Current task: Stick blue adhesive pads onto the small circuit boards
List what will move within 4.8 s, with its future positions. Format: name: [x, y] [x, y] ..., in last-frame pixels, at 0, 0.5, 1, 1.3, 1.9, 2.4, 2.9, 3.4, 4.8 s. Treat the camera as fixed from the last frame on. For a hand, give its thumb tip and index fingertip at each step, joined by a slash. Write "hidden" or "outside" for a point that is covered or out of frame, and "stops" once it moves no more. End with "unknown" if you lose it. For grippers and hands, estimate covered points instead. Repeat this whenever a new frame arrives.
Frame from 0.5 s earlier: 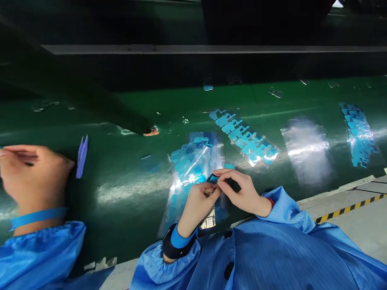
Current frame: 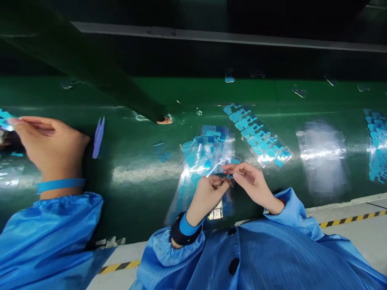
small circuit board: [216, 212] [183, 232] [188, 262] [207, 243] [192, 273] [161, 235] [170, 229] [190, 208] [217, 167]
blue adhesive pad: [227, 175] [231, 185] [254, 167] [254, 169] [252, 168] [240, 175] [231, 184] [226, 186] [231, 174]
clear plastic backing sheet: [203, 184] [207, 200] [109, 208] [125, 224] [187, 208] [199, 213] [206, 207] [207, 212] hidden
left hand: [230, 180]/[216, 192] [216, 202]/[199, 212] [161, 206]/[190, 201] [166, 196]/[187, 176] [217, 197]/[225, 189] [192, 190]/[191, 204] [200, 193]/[196, 210] [226, 186]/[218, 194] [211, 169]/[216, 159]
right hand: [234, 175]/[234, 178] [244, 164]/[242, 161] [259, 156]/[259, 151] [259, 158]/[258, 153] [257, 158]/[253, 153] [245, 167]/[240, 160] [235, 178]/[228, 164] [228, 189]/[213, 169] [242, 171]/[241, 174]

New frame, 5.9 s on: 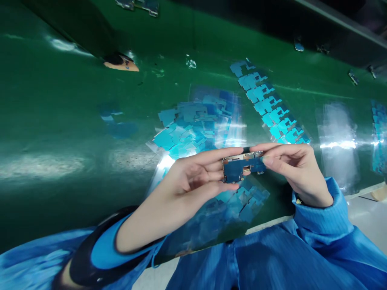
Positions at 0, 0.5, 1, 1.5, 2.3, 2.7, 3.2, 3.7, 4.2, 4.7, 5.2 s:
small circuit board: [243, 165] [244, 166] [242, 167] [242, 168] [242, 168] [242, 167] [241, 166] [239, 165] [240, 165] [243, 171] [276, 47]
blue adhesive pad: [243, 168] [243, 166] [242, 168] [241, 168] [241, 168] [241, 167] [240, 166] [239, 165] [240, 164] [243, 169] [276, 47]
left hand: [239, 181]/[248, 150] [235, 185]/[248, 153] [235, 181]/[246, 153] [234, 182]/[246, 155] [235, 184]/[246, 156] [237, 179]/[243, 155] [239, 178]/[240, 153] [238, 176]/[238, 157] [236, 174]/[237, 157] [239, 166]/[237, 156] [219, 154]/[225, 151]
right hand: [262, 162]/[262, 163] [261, 160]/[262, 162] [258, 162]/[260, 163] [259, 162]/[260, 163] [259, 162]/[260, 163] [259, 162]/[260, 163] [256, 163]/[257, 163] [255, 165]/[259, 161] [262, 150]/[264, 145] [258, 167]/[256, 156] [281, 28]/[290, 37]

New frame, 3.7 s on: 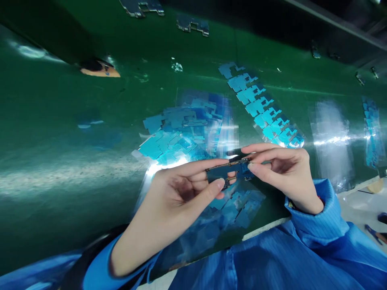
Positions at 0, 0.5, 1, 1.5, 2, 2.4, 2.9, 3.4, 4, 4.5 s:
small circuit board: [230, 172] [230, 172] [234, 177] [264, 46] [285, 50] stops
blue adhesive pad: [229, 172] [230, 172] [234, 175] [264, 46] [285, 50] stops
blue adhesive pad: hidden hidden hidden hidden hidden hidden hidden hidden [148, 99] [156, 99]
clear plastic backing sheet: hidden hidden hidden hidden hidden [214, 182] [214, 182] [212, 166] [194, 138] [191, 139]
left hand: [229, 182]/[230, 162] [228, 181]/[229, 162] [230, 172]/[229, 161] [208, 161]/[216, 156] [167, 145]/[180, 143] [182, 148]/[188, 147] [195, 154]/[201, 153] [194, 138]/[202, 151] [181, 130]/[189, 124] [166, 122]/[182, 123]
right hand: [248, 170]/[251, 166] [254, 153]/[256, 149] [250, 171]/[249, 160] [269, 26]/[278, 35] [231, 112]/[224, 94] [233, 190]/[220, 173] [238, 202]/[233, 178] [266, 167]/[263, 158] [240, 190]/[238, 130] [249, 179]/[243, 146]

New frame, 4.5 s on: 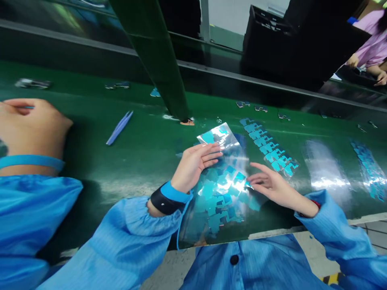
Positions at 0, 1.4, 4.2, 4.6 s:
blue adhesive pad: [212, 135] hidden [304, 232] [263, 204]
clear plastic backing sheet: [223, 153] [231, 161] hidden hidden
left hand: [213, 144]/[219, 146] [226, 152]/[225, 149] [290, 218]/[288, 216] [255, 200]/[252, 219]
right hand: [253, 184]/[250, 162] [245, 164]/[243, 178] [301, 189]/[302, 190] [267, 214]/[263, 207]

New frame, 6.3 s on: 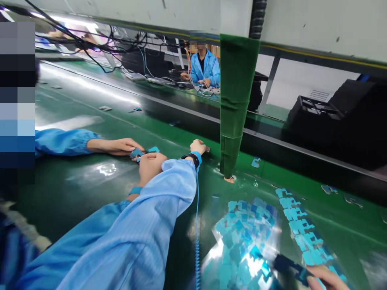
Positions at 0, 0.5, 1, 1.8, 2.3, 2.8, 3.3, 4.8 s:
small circuit board: [206, 149] [229, 184] [268, 255] [262, 247] [265, 257] [263, 259] [260, 255] [259, 262]
blue adhesive pad: hidden [300, 280] [281, 277] outside outside outside outside outside
left hand: [207, 142]/[204, 140] [221, 177]/[223, 170] [255, 245]/[258, 238] [257, 266]/[263, 246] [259, 278]/[267, 254] [259, 273]/[265, 254] [259, 265]/[262, 249] [256, 250]/[262, 251]

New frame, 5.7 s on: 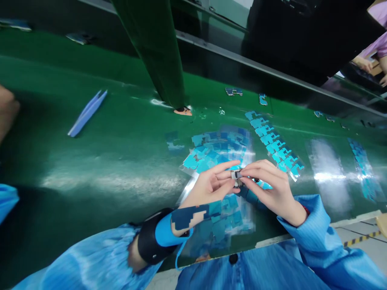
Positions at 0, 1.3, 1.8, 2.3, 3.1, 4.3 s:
blue adhesive pad: [195, 216] [194, 221] [192, 222] [189, 220] stops
left hand: [241, 180]/[241, 161] [242, 182]/[239, 159] [241, 183]/[240, 160] [240, 181]/[243, 169] [238, 186]/[242, 175] [236, 188]/[243, 173]
right hand: [246, 179]/[241, 177] [241, 179]/[236, 182] [240, 179]/[237, 185] [244, 173]/[239, 181] [237, 179]/[236, 183] [236, 180]/[236, 182]

